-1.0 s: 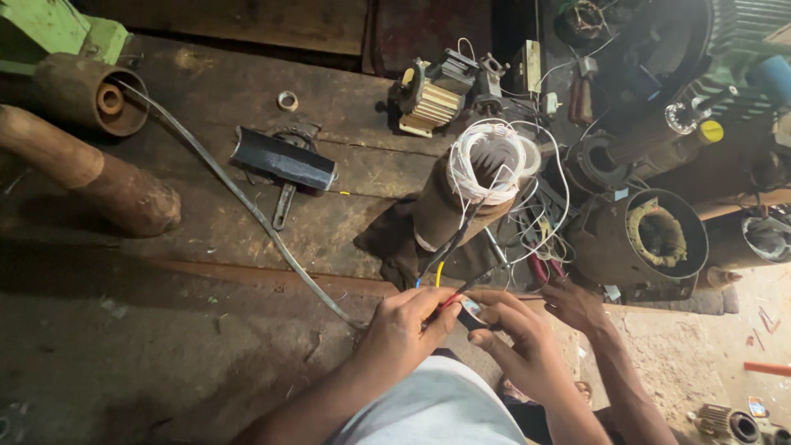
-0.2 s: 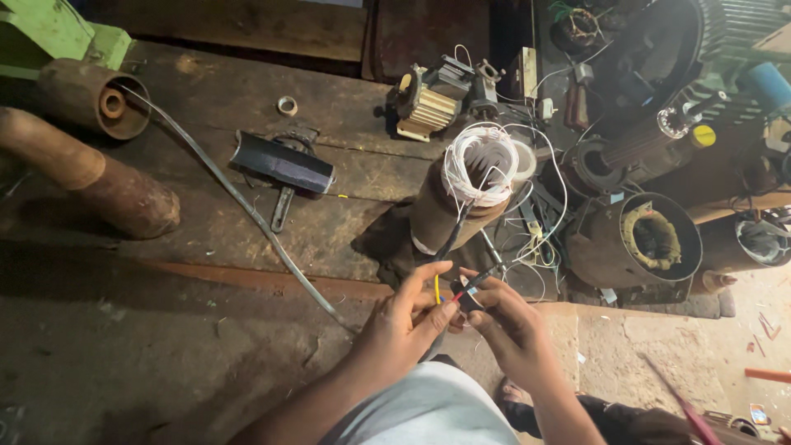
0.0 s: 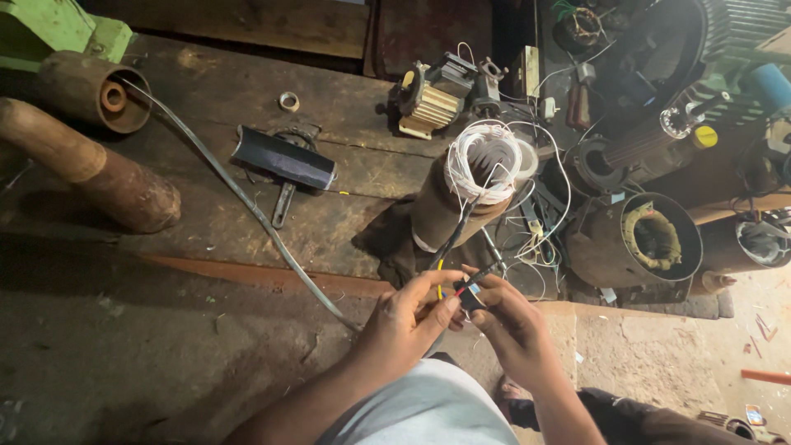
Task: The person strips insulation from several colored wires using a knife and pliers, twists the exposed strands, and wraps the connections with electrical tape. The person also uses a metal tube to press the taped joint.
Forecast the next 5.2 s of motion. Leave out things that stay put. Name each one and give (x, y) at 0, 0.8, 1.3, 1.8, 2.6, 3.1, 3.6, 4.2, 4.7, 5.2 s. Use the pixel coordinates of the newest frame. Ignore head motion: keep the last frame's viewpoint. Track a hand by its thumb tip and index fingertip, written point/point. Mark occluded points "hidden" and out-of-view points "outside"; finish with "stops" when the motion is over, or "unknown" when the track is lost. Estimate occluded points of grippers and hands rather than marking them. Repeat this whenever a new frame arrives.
black electrical tape roll: (470, 297) (479, 312) (459, 277) (466, 275) (463, 293) (470, 278) (487, 314) (455, 262) (478, 284) (473, 282)
left hand: (453, 305)/(457, 276) (454, 301)/(462, 285) (456, 303)/(450, 306) (461, 308)/(458, 305) (471, 316)/(463, 292) (479, 305)/(472, 313) (469, 302)/(460, 291) (466, 283)/(455, 285) (473, 303)/(462, 296) (479, 306)/(461, 304)
right hand: (472, 315)/(470, 308) (488, 347)/(479, 332) (480, 306)/(494, 278) (497, 312)/(511, 291) (491, 329)/(505, 312) (501, 306)/(520, 304) (506, 316)/(505, 313) (503, 301)/(526, 297) (502, 302)/(497, 292) (523, 315)/(526, 299)

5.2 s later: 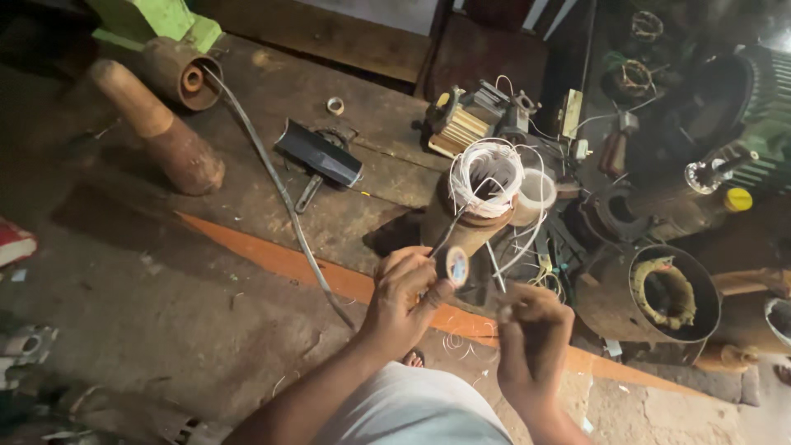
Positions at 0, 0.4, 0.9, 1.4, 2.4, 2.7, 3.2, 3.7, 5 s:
black electrical tape roll: (452, 266) (465, 309) (442, 292) (455, 291) (447, 270) (479, 310) (470, 277) (466, 277) (475, 282)
bundle of colored wires with taped joints: (438, 279) (430, 290) (426, 300) (424, 294) (436, 285) (440, 285) (445, 279) (446, 278) (438, 271)
left hand: (453, 288)/(438, 286) (440, 300)/(433, 294) (444, 298)/(433, 296) (446, 311)/(440, 298) (458, 289)/(446, 290) (453, 296)/(440, 283) (457, 290)/(445, 283) (462, 280)/(445, 288) (453, 290)/(448, 280)
right hand: (498, 312)/(503, 295) (486, 323)/(489, 317) (484, 316)/(495, 314) (492, 319)/(503, 308) (472, 308)/(484, 294) (507, 307)/(518, 300) (477, 304)/(487, 286) (486, 299)/(498, 288) (511, 287)/(510, 276)

